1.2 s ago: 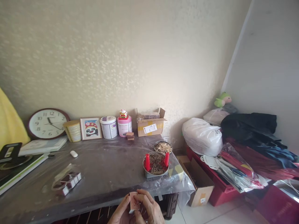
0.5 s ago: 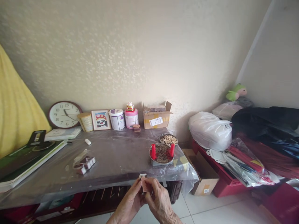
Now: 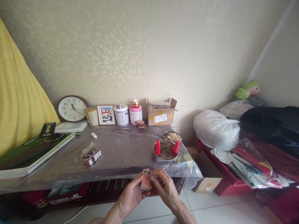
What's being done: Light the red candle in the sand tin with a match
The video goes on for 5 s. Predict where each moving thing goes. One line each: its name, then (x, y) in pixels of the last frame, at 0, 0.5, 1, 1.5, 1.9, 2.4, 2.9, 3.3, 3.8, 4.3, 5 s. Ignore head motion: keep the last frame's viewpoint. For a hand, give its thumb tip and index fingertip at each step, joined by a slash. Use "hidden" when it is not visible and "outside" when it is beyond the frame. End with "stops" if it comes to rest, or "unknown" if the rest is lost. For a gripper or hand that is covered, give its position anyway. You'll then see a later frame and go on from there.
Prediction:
small red-brown matchbox: (146, 180) (145, 190) (145, 192) (144, 191) (144, 192) (146, 193) (146, 191) (146, 191) (147, 190) (147, 191) (147, 185)
left hand: (143, 175)/(148, 169) (147, 181)/(152, 186) (146, 182)/(151, 189) (145, 182)/(152, 181) (145, 183)/(152, 181) (146, 183)/(152, 181) (146, 181)/(150, 179) (145, 182)/(151, 178) (145, 182)/(150, 179) (146, 183)/(149, 178) (145, 180)/(147, 174)
right hand: (153, 179)/(150, 177) (154, 181)/(149, 183) (153, 184)/(151, 187) (154, 185)/(151, 186) (154, 188)/(150, 191) (155, 184)/(153, 186) (156, 181)/(154, 185) (155, 183)/(151, 186) (154, 178)/(154, 182) (152, 180)/(151, 184) (156, 174)/(156, 175)

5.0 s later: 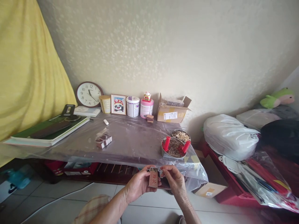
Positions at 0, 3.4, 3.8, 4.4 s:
small red-brown matchbox: (153, 178) (155, 174) (153, 168) (156, 169)
left hand: (151, 172)/(154, 167) (157, 176)/(157, 167) (152, 170)/(153, 166) (156, 169)/(156, 168)

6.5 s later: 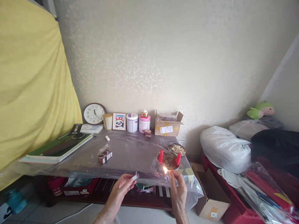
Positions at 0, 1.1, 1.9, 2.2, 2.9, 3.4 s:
small red-brown matchbox: (135, 178) (125, 183) stops
wooden matchstick: (168, 171) (167, 159) (165, 151) stops
left hand: (132, 179)/(134, 178) (121, 183)/(124, 183) stops
right hand: (171, 174)/(171, 174) (170, 161)/(169, 162) (167, 153)/(167, 153) stops

